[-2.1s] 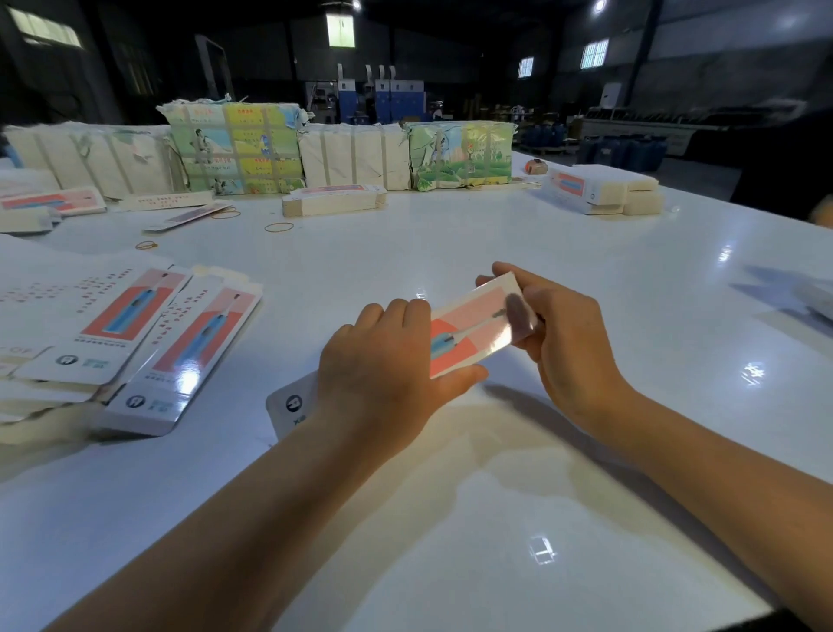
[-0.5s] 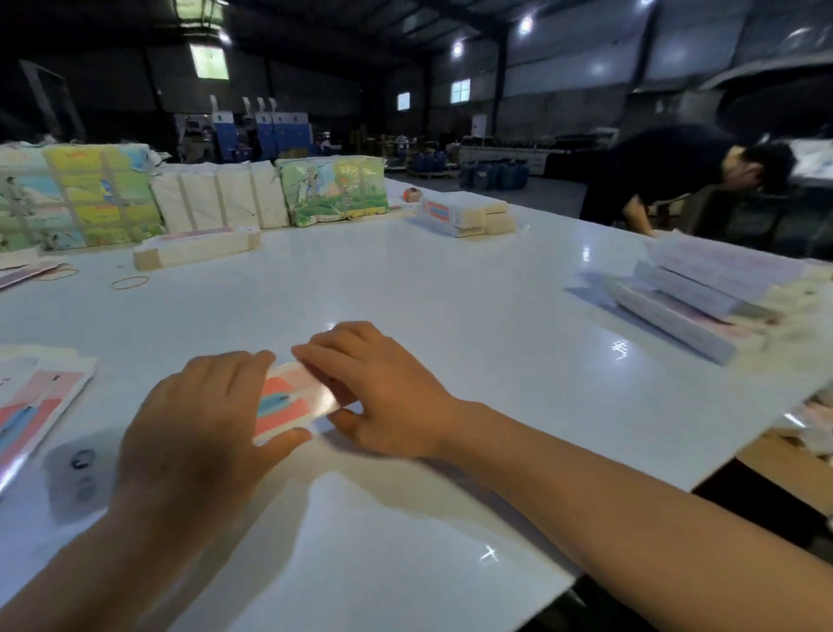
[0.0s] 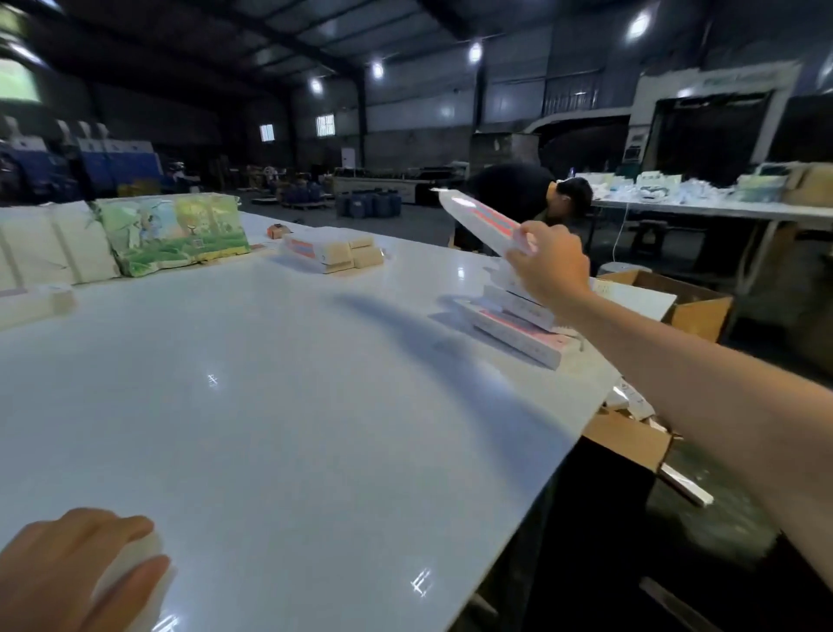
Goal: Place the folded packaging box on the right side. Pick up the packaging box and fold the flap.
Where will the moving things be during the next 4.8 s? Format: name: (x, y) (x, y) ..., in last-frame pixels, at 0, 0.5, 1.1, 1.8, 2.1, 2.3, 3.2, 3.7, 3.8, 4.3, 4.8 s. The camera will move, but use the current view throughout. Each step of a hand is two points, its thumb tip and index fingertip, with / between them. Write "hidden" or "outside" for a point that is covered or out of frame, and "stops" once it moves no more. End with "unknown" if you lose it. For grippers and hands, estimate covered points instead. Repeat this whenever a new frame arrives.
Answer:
white and pink toothbrush box: (501, 231) (567, 277) stops
right hand: (511, 243)/(517, 233) (498, 252)/(500, 229) (189, 463)/(194, 475) (199, 472)/(182, 486) (203, 470)/(187, 484) (197, 470)/(187, 482) (200, 409)/(184, 454) (214, 430)/(203, 443) (208, 421)/(193, 441) (171, 430)/(141, 449) (182, 436)/(174, 378)

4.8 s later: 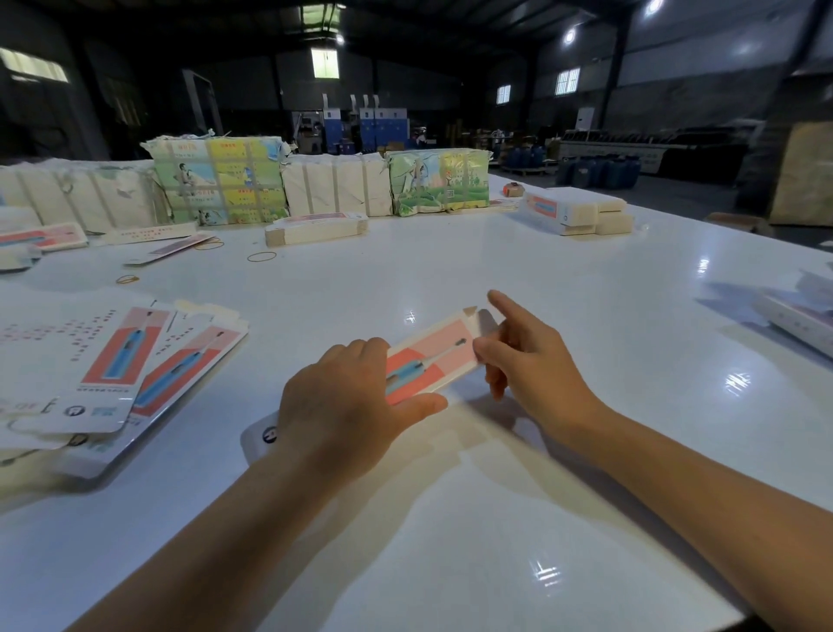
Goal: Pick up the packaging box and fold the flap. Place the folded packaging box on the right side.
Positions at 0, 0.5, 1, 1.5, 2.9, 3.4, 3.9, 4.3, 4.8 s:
white and pink toothbrush box: (377, 382) (376, 385) (383, 384) (378, 388) (371, 387) (366, 383) (630, 209) outside (818, 296)
left hand: (441, 400)/(388, 357) (446, 397)/(390, 352) (457, 393)/(401, 342) (455, 388)/(389, 366) (448, 378)/(384, 351) (428, 391)/(375, 351) unknown
right hand: (476, 338)/(477, 291) (476, 333)/(455, 348) (476, 332)/(466, 329) (483, 313)/(448, 338) (470, 329)/(465, 318) (453, 373)/(451, 285) (632, 252)/(638, 226) outside (570, 265)/(555, 259)

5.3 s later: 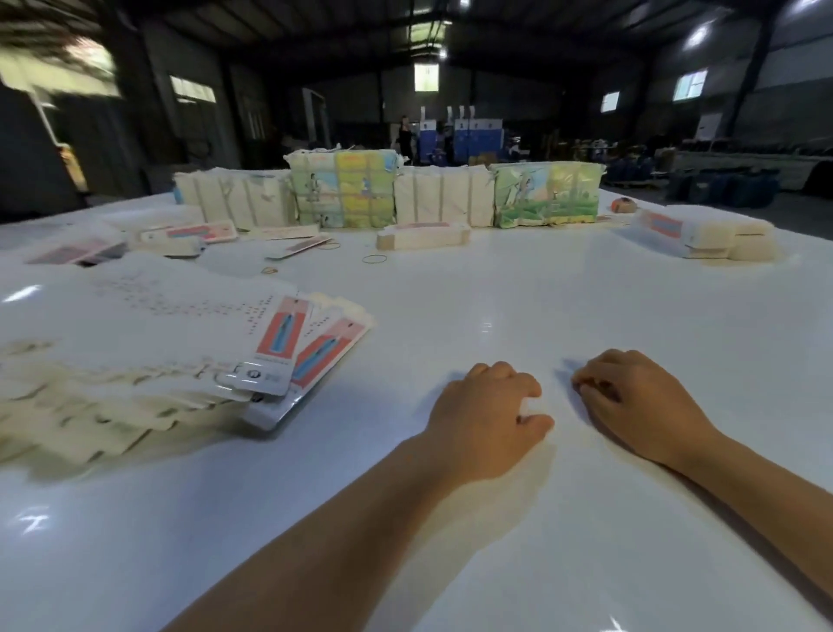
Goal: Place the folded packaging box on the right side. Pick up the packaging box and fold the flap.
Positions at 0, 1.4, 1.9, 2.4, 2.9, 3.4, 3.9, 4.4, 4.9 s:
white and pink toothbrush box: (271, 340) (473, 377) (493, 412) (516, 394) (511, 394) (506, 384) (516, 393) (516, 396) (504, 398)
left hand: (545, 406)/(538, 382) (471, 319)/(466, 336) (491, 363)/(477, 386) (558, 437)/(505, 346) (559, 433)/(506, 338) (562, 406)/(499, 322) (563, 421)/(516, 336) (549, 421)/(504, 341) (537, 425)/(507, 339)
right hand: (590, 385)/(580, 399) (584, 384)/(575, 390) (615, 362)/(588, 369) (620, 363)/(613, 374) (624, 360)/(609, 343) (587, 371)/(583, 335) (613, 370)/(615, 351) (607, 371)/(610, 337) (589, 407)/(590, 334)

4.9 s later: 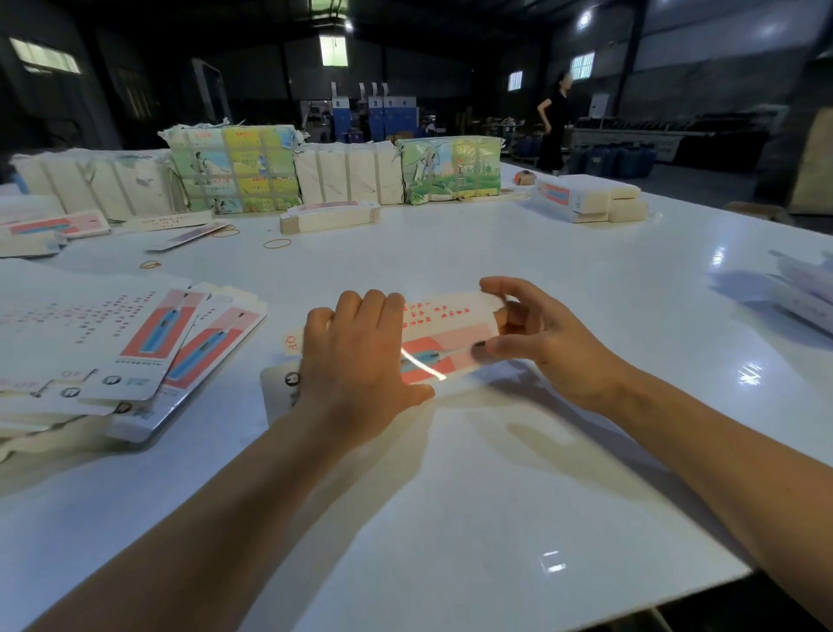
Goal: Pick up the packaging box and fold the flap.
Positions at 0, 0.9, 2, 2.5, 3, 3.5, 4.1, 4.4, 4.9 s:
white and pink toothbrush box: (393, 352) (376, 331) (396, 344) (402, 338) (417, 349) (363, 376) (385, 360) (387, 348) (404, 339)
left hand: (437, 377)/(402, 299) (417, 343)/(383, 315) (445, 355)/(410, 309) (447, 349)/(415, 303) (461, 353)/(437, 287) (467, 340)/(460, 291) (467, 350)/(428, 294) (450, 359)/(414, 310) (457, 343)/(416, 295)
right hand: (479, 352)/(475, 285) (497, 310)/(485, 290) (488, 315)/(502, 261) (494, 303)/(481, 284) (479, 315)/(488, 281) (452, 326)/(437, 310) (473, 312)/(467, 297) (495, 305)/(479, 277) (513, 301)/(490, 259)

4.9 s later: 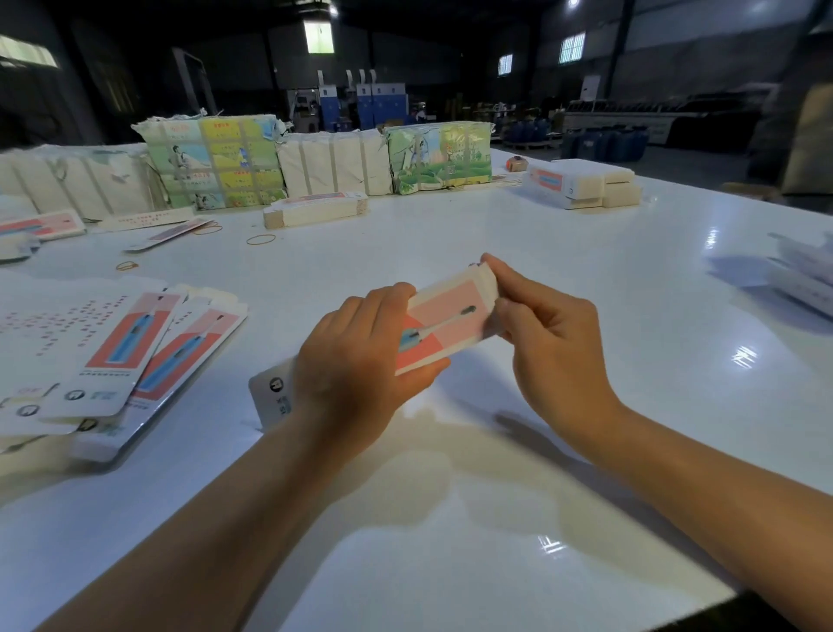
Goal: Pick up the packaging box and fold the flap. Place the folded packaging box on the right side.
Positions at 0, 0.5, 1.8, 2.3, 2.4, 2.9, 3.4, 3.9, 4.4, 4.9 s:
white and pink toothbrush box: (384, 345) (384, 357) (360, 368) outside outside (797, 224) stops
white and pink toothbrush box: (120, 347) (120, 347) (120, 347) (120, 347) (120, 347) (120, 347) (120, 347) (88, 352) (161, 271) (411, 343)
left hand: (444, 345)/(400, 295) (445, 337)/(396, 300) (435, 377)/(390, 320) unknown
right hand: (502, 299)/(477, 254) (490, 293)/(468, 258) (457, 370)/(426, 286) outside outside (699, 192)/(692, 170) (431, 353)/(414, 361) (425, 353)/(414, 367) (417, 351)/(412, 361) (461, 322)/(444, 321)

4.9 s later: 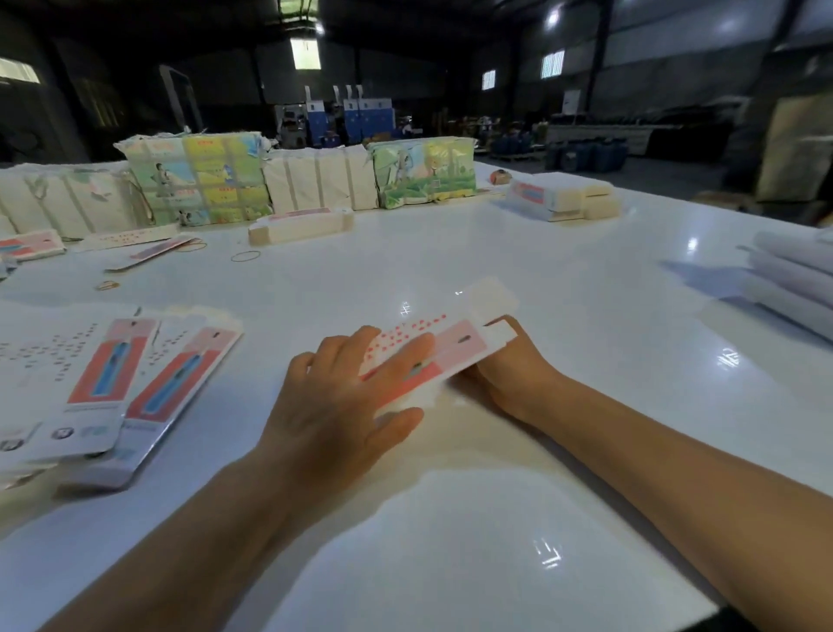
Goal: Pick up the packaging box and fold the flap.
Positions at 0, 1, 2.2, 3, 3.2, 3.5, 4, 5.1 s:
white and pink toothbrush box: (397, 367) (324, 381) (331, 364) (328, 355) (332, 360) (334, 370) (342, 368) (316, 394)
left hand: (413, 405)/(415, 340) (408, 374)/(345, 312) (383, 378)/(350, 351) (390, 364)/(333, 333) (396, 375)/(342, 333) (408, 374)/(346, 345) (412, 366)/(350, 325) (421, 353)/(361, 321)
right hand: (448, 342)/(431, 340) (434, 319)/(411, 304) (410, 343)/(425, 354) (434, 315)/(425, 330) (436, 321)/(447, 259) (438, 325)/(422, 306) (443, 307)/(479, 271) (430, 321)/(403, 300)

